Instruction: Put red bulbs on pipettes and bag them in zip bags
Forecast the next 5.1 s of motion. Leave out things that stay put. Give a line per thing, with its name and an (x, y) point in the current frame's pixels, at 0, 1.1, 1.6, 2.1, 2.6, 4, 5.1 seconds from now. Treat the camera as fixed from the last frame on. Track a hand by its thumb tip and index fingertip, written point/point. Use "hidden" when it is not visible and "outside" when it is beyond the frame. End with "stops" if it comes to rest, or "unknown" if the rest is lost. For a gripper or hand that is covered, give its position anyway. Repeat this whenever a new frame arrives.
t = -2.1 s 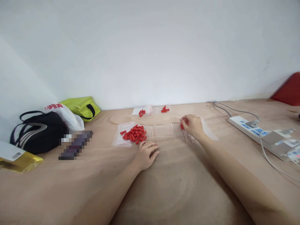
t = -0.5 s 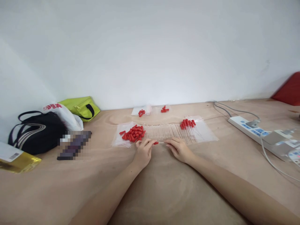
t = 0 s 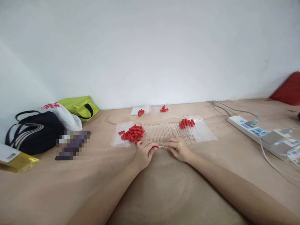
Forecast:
red rubber bulb: (156, 147) (156, 146) (157, 148) (156, 146) (178, 121) (178, 123) (178, 123)
clear glass pipette: (165, 147) (165, 145) (165, 147) (163, 146) (182, 129) (182, 132) (182, 132)
red rubber bulb: hidden hidden hidden hidden hidden (143, 133) (155, 145)
clear glass pipette: hidden hidden hidden hidden hidden (175, 128) (165, 145)
left hand: (156, 146)/(158, 148) (159, 146)/(159, 145) (159, 148)/(161, 149) (158, 146)/(160, 146) (146, 141)/(145, 136) (143, 135)/(142, 134) (156, 144)/(158, 146)
right hand: (166, 147)/(161, 147) (167, 145)/(165, 145) (167, 147)/(166, 149) (163, 146)/(163, 147) (181, 126)/(182, 125) (176, 129)/(177, 131) (169, 146)/(162, 144)

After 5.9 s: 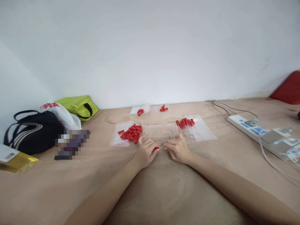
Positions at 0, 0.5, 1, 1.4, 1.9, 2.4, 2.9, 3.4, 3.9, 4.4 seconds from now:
red rubber bulb: (156, 148) (155, 146) (178, 121) stops
clear glass pipette: (165, 148) (163, 146) (182, 129) hidden hidden hidden (182, 131) stops
red rubber bulb: hidden hidden hidden hidden (138, 132) (147, 137) (154, 147) (156, 144) (156, 146) (157, 148)
clear glass pipette: hidden hidden hidden hidden hidden (174, 131) (167, 144) (166, 144) (166, 145) (165, 146)
left hand: (158, 148)/(158, 150) (157, 146)/(158, 147) (144, 138)/(141, 136) (143, 138)/(139, 138) (140, 133)/(137, 131) (145, 139)/(146, 138) (156, 149)/(157, 146) (156, 144)/(158, 143) (157, 145)/(158, 148) (158, 148)/(159, 150)
right hand: (166, 147)/(164, 149) (162, 146)/(161, 148) (182, 127)/(181, 125) (179, 127)/(179, 128) (177, 129)/(179, 131) (174, 131)/(174, 132) (172, 145)/(166, 145) (169, 144)/(166, 144) (169, 146)/(163, 145) (171, 145)/(165, 147)

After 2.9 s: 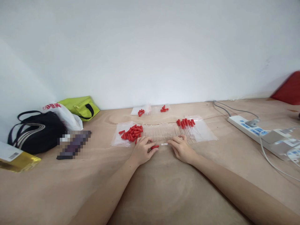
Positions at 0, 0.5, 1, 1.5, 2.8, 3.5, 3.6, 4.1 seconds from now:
red rubber bulb: (155, 147) (156, 144) (157, 146) (158, 148) (157, 147) (155, 146) (155, 143) (176, 123)
clear glass pipette: (168, 144) (166, 144) (166, 145) (166, 146) (164, 147) (165, 147) (166, 144) (179, 131)
left hand: (157, 149)/(157, 146) (156, 145)/(159, 143) (158, 146)/(159, 148) (159, 148)/(160, 150) (158, 148)/(159, 148) (157, 148)/(157, 144) (158, 150)/(156, 139) (144, 139)/(140, 136)
right hand: (173, 146)/(166, 145) (169, 144)/(166, 145) (169, 146)/(164, 145) (171, 145)/(165, 147) (164, 148)/(162, 148) (168, 146)/(166, 146) (169, 144)/(167, 144) (178, 128)/(178, 129)

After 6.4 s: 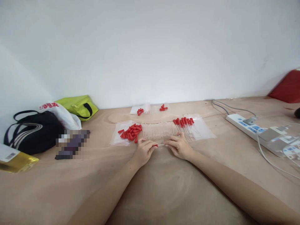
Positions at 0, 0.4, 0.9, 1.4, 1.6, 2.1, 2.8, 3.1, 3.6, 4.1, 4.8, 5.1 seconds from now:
red rubber bulb: (155, 146) (155, 147) (156, 147) (174, 120) (177, 120) stops
clear glass pipette: (165, 144) (164, 146) (163, 147) (179, 127) (180, 129) stops
red rubber bulb: hidden hidden hidden hidden hidden hidden (141, 133) (153, 147) (155, 144) (155, 144) (156, 150) (157, 151)
clear glass pipette: hidden hidden hidden hidden hidden hidden hidden (170, 135) (166, 142) (165, 144) (165, 149) (164, 149)
left hand: (157, 146)/(158, 147) (158, 148)/(158, 149) (157, 147)/(158, 149) (153, 145)/(153, 144) (153, 145)/(153, 146) (142, 137)/(140, 139) (140, 135)/(138, 135) (150, 147)/(150, 146) (156, 145)/(157, 145) (156, 144)/(158, 145) (159, 149)/(159, 151) (159, 150)/(160, 151)
right hand: (168, 145)/(163, 145) (167, 146)/(164, 147) (163, 146)/(162, 148) (178, 126)/(178, 126) (178, 126)/(178, 126) (174, 127)/(176, 130) (175, 126)/(177, 128) (171, 136)/(172, 138) (169, 143)/(166, 144) (168, 144)/(165, 145) (165, 148)/(164, 150) (164, 148)/(163, 151)

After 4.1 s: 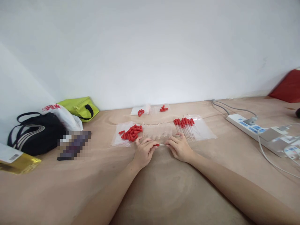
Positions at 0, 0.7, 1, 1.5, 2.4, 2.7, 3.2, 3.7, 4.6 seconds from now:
red rubber bulb: (156, 145) (157, 150) (157, 151) (174, 119) (173, 122) stops
clear glass pipette: (166, 144) (165, 149) (165, 150) (179, 127) hidden hidden hidden (177, 131) (177, 131)
red rubber bulb: hidden hidden hidden hidden hidden (134, 129) (142, 133) (154, 147) (157, 150)
clear glass pipette: hidden hidden hidden hidden hidden hidden (172, 133) (165, 145) (165, 149)
left hand: (157, 145)/(159, 146) (159, 150)/(160, 152) (160, 150)/(160, 152) (155, 147)/(155, 142) (138, 136)/(136, 134) (139, 132)/(141, 128) (144, 133)/(145, 133) (158, 147)/(156, 147) (158, 150)/(157, 152)
right hand: (169, 145)/(165, 146) (166, 149)/(165, 151) (164, 149)/(164, 151) (179, 127)/(179, 127) (172, 129)/(175, 131) (172, 128)/(175, 131) (174, 135)/(173, 134) (169, 145)/(165, 145) (167, 148)/(165, 151)

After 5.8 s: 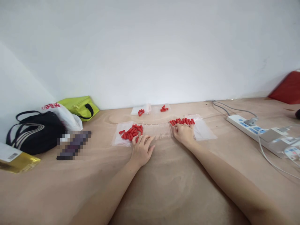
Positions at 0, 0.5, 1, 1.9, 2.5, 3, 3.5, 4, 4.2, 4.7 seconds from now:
red rubber bulb: (171, 122) (177, 121) (177, 121) (177, 121) (177, 121) (177, 121) hidden hidden hidden hidden
red rubber bulb: hidden hidden (134, 131) (150, 141) (152, 144) (153, 146) (154, 148) (155, 148) (154, 146) (183, 123)
clear glass pipette: hidden hidden hidden (168, 137) (162, 143) (163, 145) (163, 146) (163, 147) (162, 146) (187, 131)
left hand: (153, 145)/(154, 139) (153, 145)/(154, 142) (138, 134)/(140, 133) (149, 141)/(151, 141) (154, 144)/(155, 145) (156, 147)/(156, 147) (158, 148)/(157, 150) (158, 149)/(157, 151) (156, 147)/(157, 149) (152, 146)/(153, 142)
right hand: (176, 128)/(176, 129) (175, 127)/(176, 128) (173, 129)/(174, 132) (173, 141)/(167, 136) (167, 145)/(161, 144) (166, 145)/(161, 145) (167, 146)/(165, 148) (163, 147)/(163, 150) (162, 146)/(163, 148) (183, 125)/(183, 125)

